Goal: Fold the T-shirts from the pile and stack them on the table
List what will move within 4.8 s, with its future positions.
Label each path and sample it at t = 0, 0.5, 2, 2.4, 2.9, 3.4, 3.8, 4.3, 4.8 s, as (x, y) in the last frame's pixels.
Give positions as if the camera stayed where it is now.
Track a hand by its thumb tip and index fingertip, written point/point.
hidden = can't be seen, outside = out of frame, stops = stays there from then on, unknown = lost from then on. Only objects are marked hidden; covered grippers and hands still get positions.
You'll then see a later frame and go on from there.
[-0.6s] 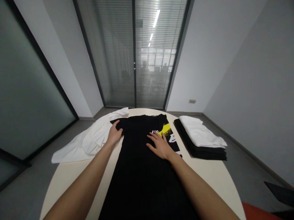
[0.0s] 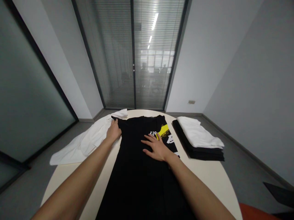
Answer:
black T-shirt with yellow and white print: (140, 161) (140, 162) (142, 165) (143, 166) (142, 164) (141, 163) (140, 161) (143, 162) (150, 160)
left hand: (120, 129)/(119, 119) (122, 132)/(124, 117) (127, 141)/(127, 135) (126, 137)/(128, 133) (125, 138)/(127, 134) (131, 144)/(133, 136) (129, 146)/(134, 143) (127, 155)/(127, 149) (142, 170)/(152, 172)
right hand: (143, 151)/(141, 141) (142, 157)/(139, 142) (142, 153)/(142, 140) (142, 151)/(140, 142) (142, 139)/(141, 134) (129, 126)/(132, 126) (130, 128)/(132, 126) (136, 123)/(136, 123) unknown

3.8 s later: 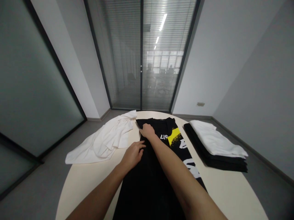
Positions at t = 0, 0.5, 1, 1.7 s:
black T-shirt with yellow and white print: (153, 166) (156, 168) (167, 167) (168, 168)
left hand: (141, 150)/(146, 147) (141, 160)/(140, 153) (158, 178)/(170, 181) (173, 200)/(179, 199)
right hand: (141, 131)/(143, 128) (146, 125)/(146, 126) unknown

